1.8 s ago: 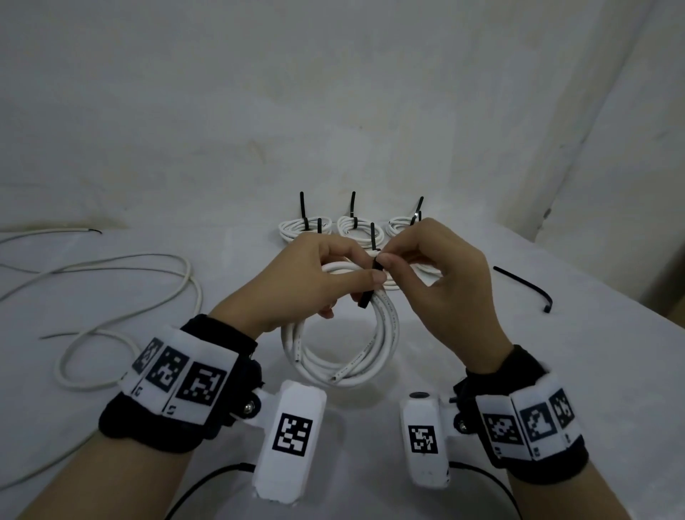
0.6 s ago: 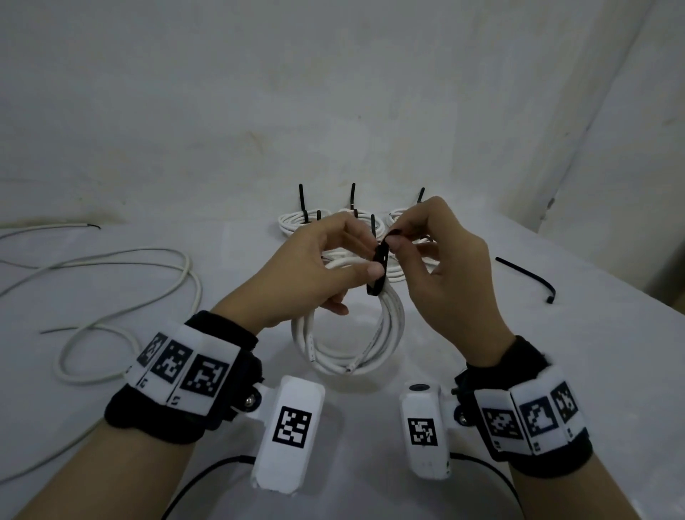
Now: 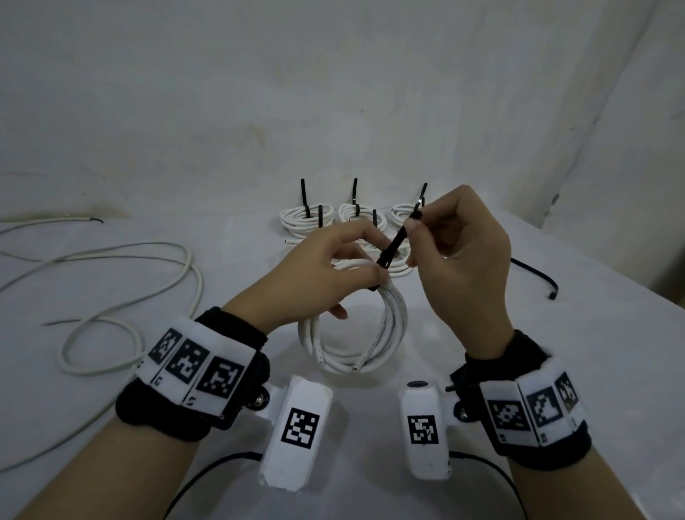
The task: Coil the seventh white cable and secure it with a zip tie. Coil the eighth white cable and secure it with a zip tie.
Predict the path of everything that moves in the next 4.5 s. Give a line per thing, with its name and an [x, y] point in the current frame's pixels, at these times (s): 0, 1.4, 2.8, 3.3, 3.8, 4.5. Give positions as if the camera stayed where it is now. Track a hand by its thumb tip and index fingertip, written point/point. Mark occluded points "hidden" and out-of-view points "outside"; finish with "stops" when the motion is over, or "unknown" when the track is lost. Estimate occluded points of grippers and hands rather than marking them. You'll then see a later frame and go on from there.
white cable: [353, 318] [269, 210] [234, 224] stops
black zip tie: [393, 248] [260, 154] [229, 195] stops
white cable: [109, 309] [109, 309] [109, 309] [109, 309] outside outside
left hand: [387, 270]/[398, 254] [246, 194]/[250, 199] [210, 227]/[204, 222] [60, 405]/[88, 361] [49, 354]/[65, 336] [35, 405]/[72, 413]
right hand: [409, 216]/[425, 223] [361, 265]/[352, 270] [342, 303]/[336, 304] [182, 335]/[176, 327] [124, 318]/[118, 325] [174, 315]/[189, 324]

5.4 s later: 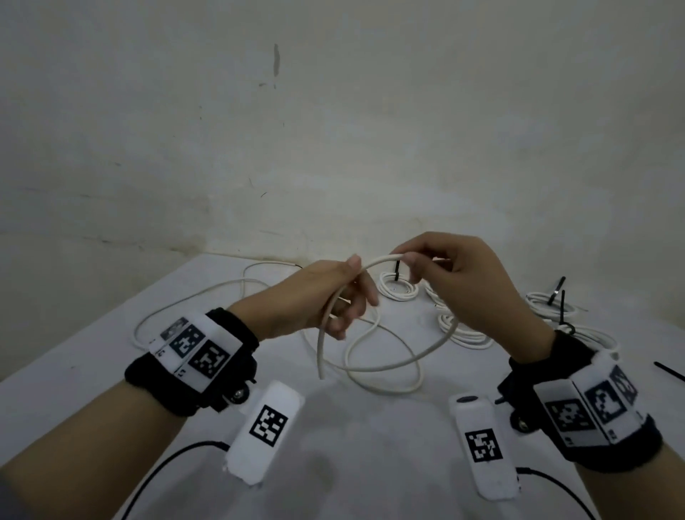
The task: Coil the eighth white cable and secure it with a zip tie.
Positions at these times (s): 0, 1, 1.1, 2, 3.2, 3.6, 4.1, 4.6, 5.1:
white cable: [369, 322] [370, 351] [375, 349] [382, 346] [385, 343] [375, 327] [335, 298] [373, 346] [390, 355]
left hand: [365, 256]/[374, 303] [369, 287]/[384, 312] [373, 296]/[390, 321] [369, 300]/[386, 330] [365, 293]/[370, 319] [340, 282]/[344, 302] [291, 263]/[294, 276] [362, 304]/[370, 326] [376, 307]/[381, 336]
right hand: [406, 251]/[394, 257] [369, 338]/[360, 338] [374, 334]/[377, 334] [402, 305]/[397, 337] [406, 301]/[400, 327] [397, 320]/[389, 347] [420, 333]/[417, 325] [365, 362]/[352, 353] [396, 314]/[397, 305]

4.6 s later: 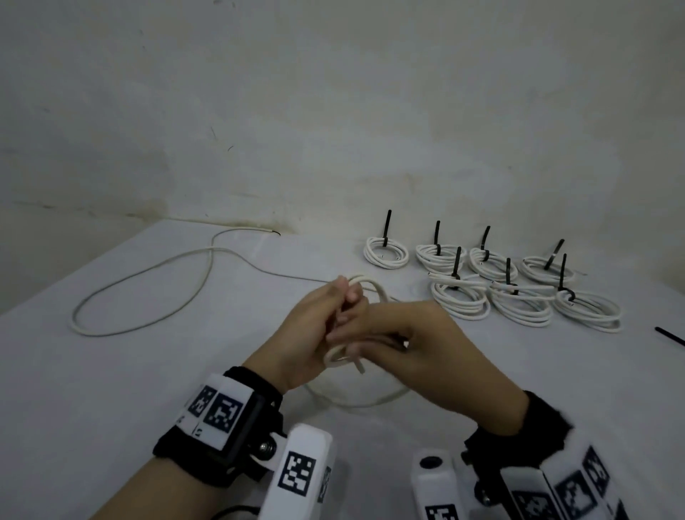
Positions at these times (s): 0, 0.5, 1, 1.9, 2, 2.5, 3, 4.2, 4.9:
white cable: [359, 322] [379, 333] [378, 327] [333, 288] [324, 283] [282, 262] [342, 307] [387, 339] [417, 303]
left hand: [344, 274]/[354, 301] [361, 279]/[367, 315] [371, 283]/[362, 308] [311, 252]/[313, 271] [299, 249]/[301, 263] [246, 241]/[251, 253] [325, 263]/[339, 287] [366, 280]/[373, 315] [370, 321]/[375, 308]
right hand: [347, 347]/[332, 337] [386, 287]/[387, 276] [401, 270]/[382, 302] [389, 298]/[374, 317] [398, 298]/[381, 305] [391, 356]/[353, 323] [357, 337]/[347, 338] [404, 264]/[415, 316] [476, 262]/[459, 306]

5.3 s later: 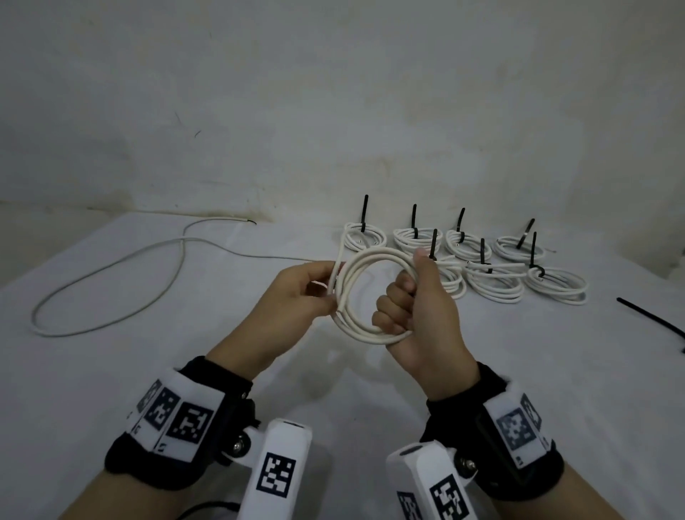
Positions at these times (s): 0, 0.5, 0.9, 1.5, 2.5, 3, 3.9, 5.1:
white cable: [377, 295] [357, 317] [344, 328] [342, 317] [356, 306] [384, 276] [355, 318] [325, 279]
left hand: [339, 300]/[363, 272] [324, 266]/[357, 281] [323, 258]/[343, 306] [339, 269]/[332, 298] [338, 253]/[338, 289] [330, 290]/[340, 320] [322, 257]/[348, 259] [285, 235]/[313, 235]
right hand: [418, 247]/[416, 290] [377, 259]/[391, 301] [359, 262]/[369, 303] [349, 279]/[351, 268] [396, 236]/[391, 290] [447, 235]/[431, 284] [379, 251]/[385, 301] [339, 240]/[370, 263]

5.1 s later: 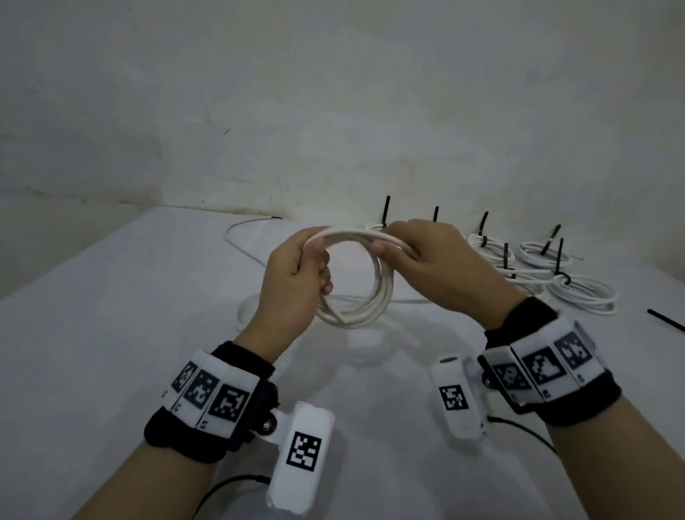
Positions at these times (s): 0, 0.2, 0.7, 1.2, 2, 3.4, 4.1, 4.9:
white cable: [353, 277] [343, 270] [353, 282] [356, 293] [373, 293] [379, 298] [366, 333] [336, 275]
left hand: [316, 232]/[343, 234] [302, 226]/[328, 227] [314, 240]/[338, 247] [322, 249]/[345, 252] [358, 259]/[367, 249] [328, 256]/[355, 266] [371, 275]/[366, 301] [314, 226]/[318, 255]
right hand: [369, 239]/[397, 263] [384, 248]/[355, 268] [391, 228]/[349, 261] [385, 248]/[359, 272] [403, 238]/[375, 259] [411, 240]/[408, 281] [399, 241]/[375, 216] [368, 240]/[351, 248]

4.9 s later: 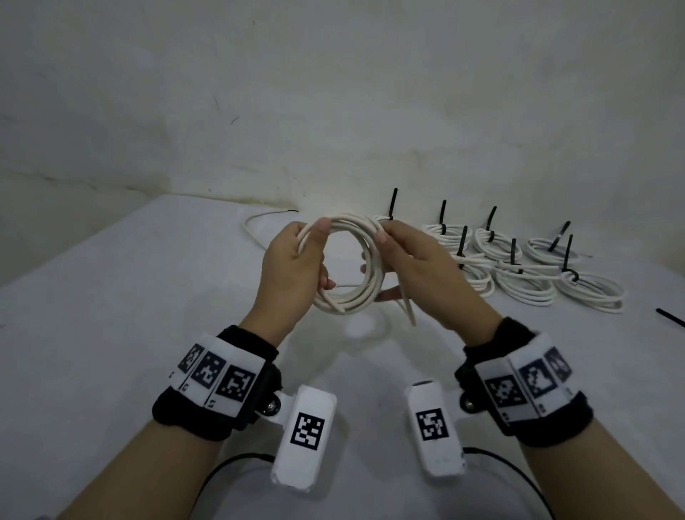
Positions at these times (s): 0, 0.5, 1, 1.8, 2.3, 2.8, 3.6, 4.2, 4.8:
white cable: [342, 264] [354, 266] [364, 278] [369, 283] [399, 253] [408, 251] [362, 287] [375, 320] [351, 266]
left hand: [322, 215]/[325, 244] [348, 235]/[340, 229] [344, 240]/[358, 236] [340, 220]/[347, 259] [345, 239]/[360, 296] [354, 274]/[363, 274] [361, 241]/[361, 268] [377, 267]/[362, 300] [335, 217]/[331, 257]
right hand: [375, 230]/[358, 237] [363, 246]/[375, 191] [376, 248]/[372, 230] [396, 236]/[370, 267] [461, 208]/[435, 252] [481, 215]/[445, 253] [412, 226]/[391, 277] [346, 255]/[331, 260] [395, 215]/[388, 220]

